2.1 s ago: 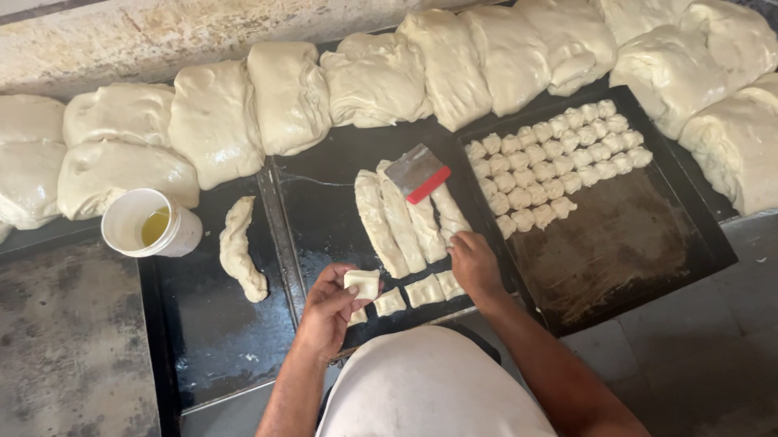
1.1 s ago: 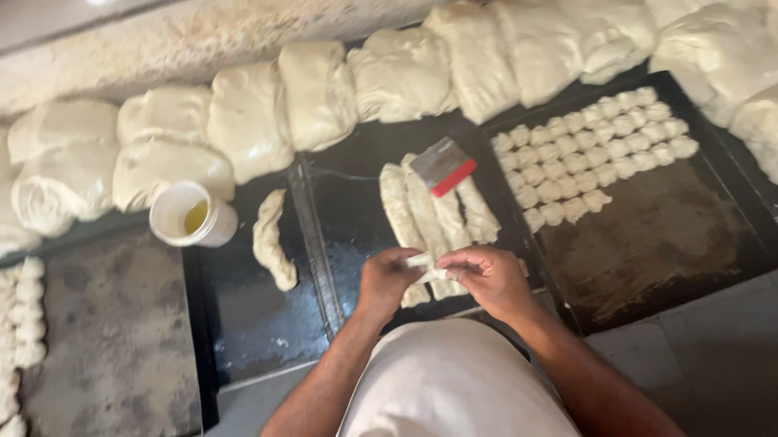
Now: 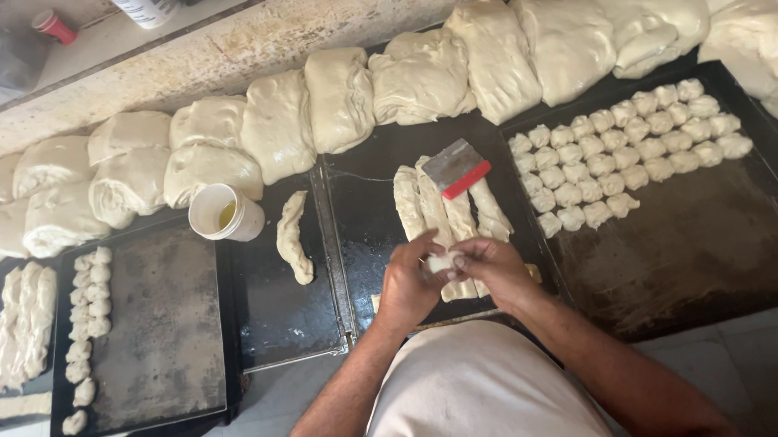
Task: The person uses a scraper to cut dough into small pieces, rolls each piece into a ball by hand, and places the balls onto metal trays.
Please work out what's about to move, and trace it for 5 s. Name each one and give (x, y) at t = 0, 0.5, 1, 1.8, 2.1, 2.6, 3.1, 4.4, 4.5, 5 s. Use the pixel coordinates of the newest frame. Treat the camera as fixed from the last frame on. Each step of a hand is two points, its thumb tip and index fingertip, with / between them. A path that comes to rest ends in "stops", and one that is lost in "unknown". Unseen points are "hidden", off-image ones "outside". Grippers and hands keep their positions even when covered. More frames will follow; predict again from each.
small dough piece: (441, 262) (427, 265) (546, 212) (642, 197) stops
small dough piece: (377, 302) (377, 302) (377, 302) (377, 302) (383, 297) (406, 287) (431, 278) (438, 274) (442, 274) (428, 271)
left hand: (450, 271)/(441, 240) (423, 267)/(428, 252) (381, 271)/(382, 262) (374, 304)/(359, 296) (389, 298)/(375, 289) (404, 288)/(397, 274) (431, 280)/(427, 265) (449, 280)/(443, 255) (448, 287)/(440, 256) (424, 272)/(433, 258)
right hand: (457, 258)/(451, 253) (429, 278)/(421, 270) (554, 217)/(572, 194) (603, 231)/(606, 236) (488, 244)/(488, 238) (485, 244)/(473, 231) (483, 257)/(479, 251) (453, 271)/(448, 265) (454, 272)/(451, 267) (433, 286)/(427, 275)

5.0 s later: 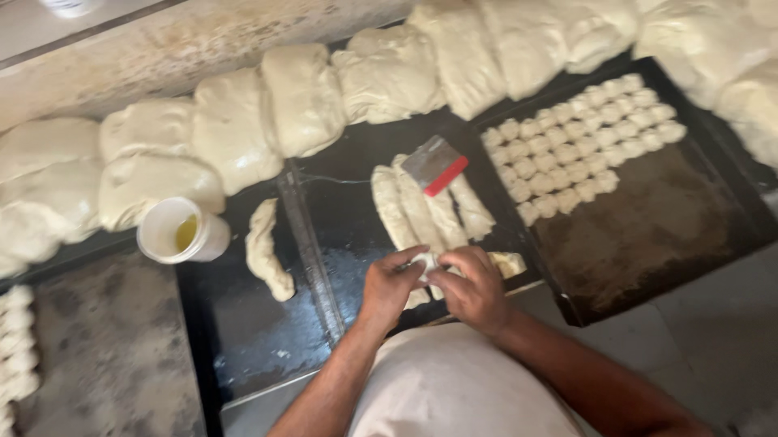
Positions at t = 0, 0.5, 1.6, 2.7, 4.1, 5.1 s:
small dough piece: (427, 265) (588, 185) (621, 170) stops
small dough piece: (416, 297) (416, 297) (414, 270) (447, 260) (635, 165) (635, 165)
left hand: (421, 267)/(428, 252) (371, 279)/(376, 273) (420, 275)/(414, 261) (445, 275)/(438, 256) (364, 284)/(364, 280) (427, 283)/(425, 267)
right hand: (438, 280)/(433, 268) (586, 196)/(600, 175) (455, 254)/(446, 249) (454, 261)/(452, 254) (693, 154)/(689, 154) (448, 261)/(443, 258)

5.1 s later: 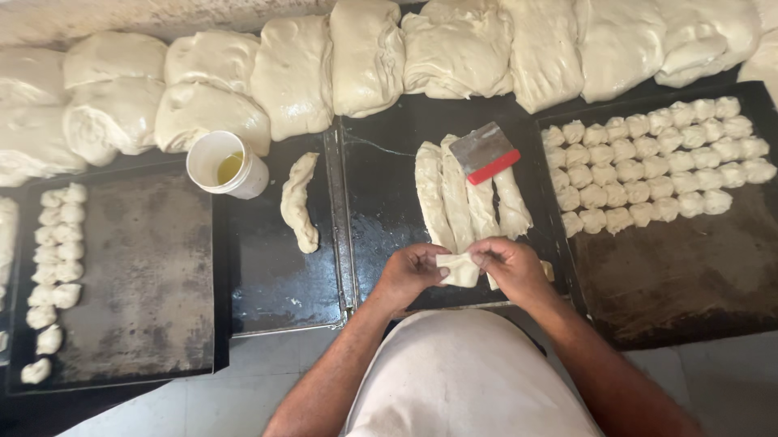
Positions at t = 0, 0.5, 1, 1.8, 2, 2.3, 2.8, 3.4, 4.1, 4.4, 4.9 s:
small dough piece: (458, 268) (476, 264) (451, 262) (481, 259) (480, 279) (538, 350) (445, 250) (445, 240) (421, 235) (422, 235) (464, 245)
left hand: (445, 273)/(447, 256) (463, 272)/(463, 256) (448, 262)/(451, 243) (470, 271)/(470, 249) (460, 284)/(473, 265) (416, 240)/(416, 244) (441, 263)/(434, 217) (437, 236)/(444, 227) (422, 226)/(423, 218) (419, 233)/(425, 221) (457, 232)/(470, 230)
right hand: (472, 256)/(468, 252) (479, 270)/(481, 245) (460, 278)/(457, 270) (470, 268)/(474, 255) (475, 287)/(481, 279) (591, 351)/(549, 337) (455, 245)/(460, 234) (457, 258)/(455, 240) (435, 261)/(437, 258) (620, 317)/(565, 325) (484, 269)/(485, 254)

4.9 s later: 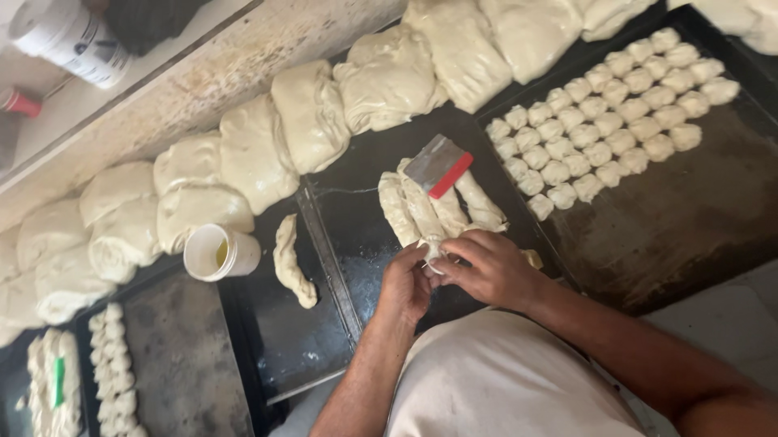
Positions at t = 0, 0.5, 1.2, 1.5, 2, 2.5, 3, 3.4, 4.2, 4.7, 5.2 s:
small dough piece: (434, 255) (449, 257) (758, 103) (745, 115) stops
small dough piece: (495, 266) (495, 266) (495, 266) (495, 266) (495, 269) (487, 286) (476, 259) (455, 262) (467, 268) (463, 257) (492, 284)
left hand: (422, 246)/(436, 239) (415, 264)/(423, 247) (392, 280)/(397, 271) (403, 265)/(407, 257) (431, 269)/(434, 262) (464, 283)/(461, 264) (471, 266)/(464, 252) (447, 271)/(447, 256) (460, 262)/(459, 245) (465, 265)/(450, 239) (473, 285)/(481, 277)
right hand: (447, 275)/(440, 261) (450, 269)/(448, 245) outside (723, 111)/(715, 124) (506, 268)/(501, 270) (500, 283)/(491, 280) (489, 248)/(482, 243) (460, 263)/(461, 243) (483, 277)/(469, 267) (472, 264)/(473, 247) (492, 291)/(496, 283)

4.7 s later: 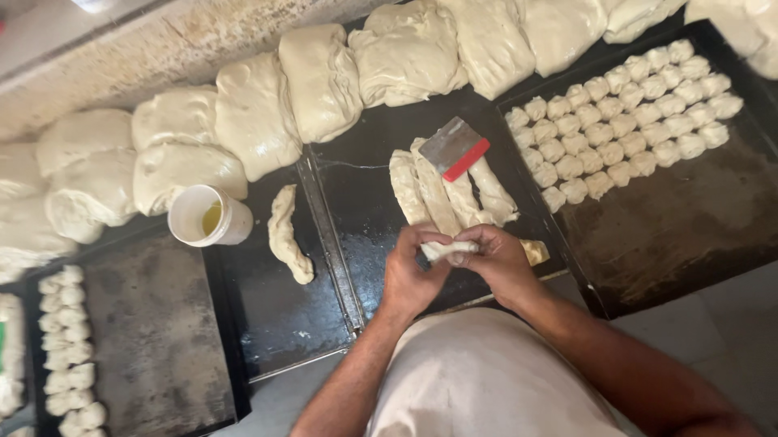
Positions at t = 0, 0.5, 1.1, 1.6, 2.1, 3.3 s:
small dough piece: (447, 249) (474, 277) (456, 242) (439, 253) (448, 252) (592, 176)
left hand: (452, 258)/(440, 230) (454, 278)/(463, 270) (454, 254)/(439, 226) (449, 269)/(445, 249) (447, 254)/(444, 247) (383, 238)/(388, 231)
right hand: (454, 256)/(456, 239) (473, 285)/(477, 277) (483, 246)/(484, 227) (449, 245)/(449, 243) (452, 244)/(456, 235) (587, 180)/(598, 162)

